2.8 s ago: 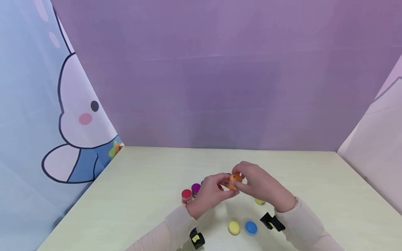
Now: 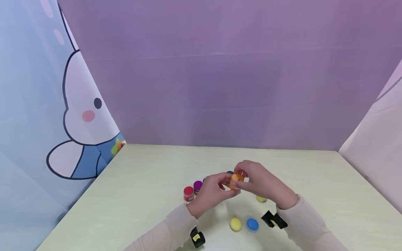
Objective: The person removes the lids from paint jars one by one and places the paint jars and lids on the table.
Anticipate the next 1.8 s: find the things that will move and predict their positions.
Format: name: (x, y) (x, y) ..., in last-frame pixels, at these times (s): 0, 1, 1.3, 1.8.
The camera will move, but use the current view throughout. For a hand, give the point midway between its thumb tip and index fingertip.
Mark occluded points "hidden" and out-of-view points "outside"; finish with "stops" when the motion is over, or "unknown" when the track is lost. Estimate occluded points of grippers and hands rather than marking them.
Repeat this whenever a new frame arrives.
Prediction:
orange jar lid: (237, 178) (249, 180) (255, 193) (269, 213)
right hand: (233, 181) (246, 182) (251, 196) (264, 217)

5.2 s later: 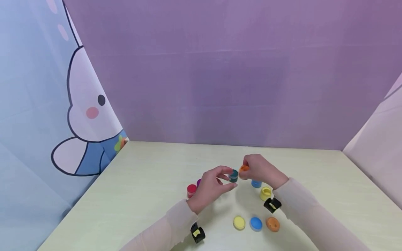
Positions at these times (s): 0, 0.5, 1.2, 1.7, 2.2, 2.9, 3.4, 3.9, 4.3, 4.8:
dark green paint jar: (233, 176) (233, 176) (233, 176) (234, 174) (234, 175) (241, 171) (242, 174) (239, 178) stops
left hand: (235, 178) (233, 179) (233, 180) (232, 180) (233, 180) (231, 177) (236, 179) (238, 182) (240, 183) (241, 185)
right hand: (242, 173) (241, 173) (242, 176) (231, 176) (231, 176) (236, 171) (237, 175) (233, 180) stops

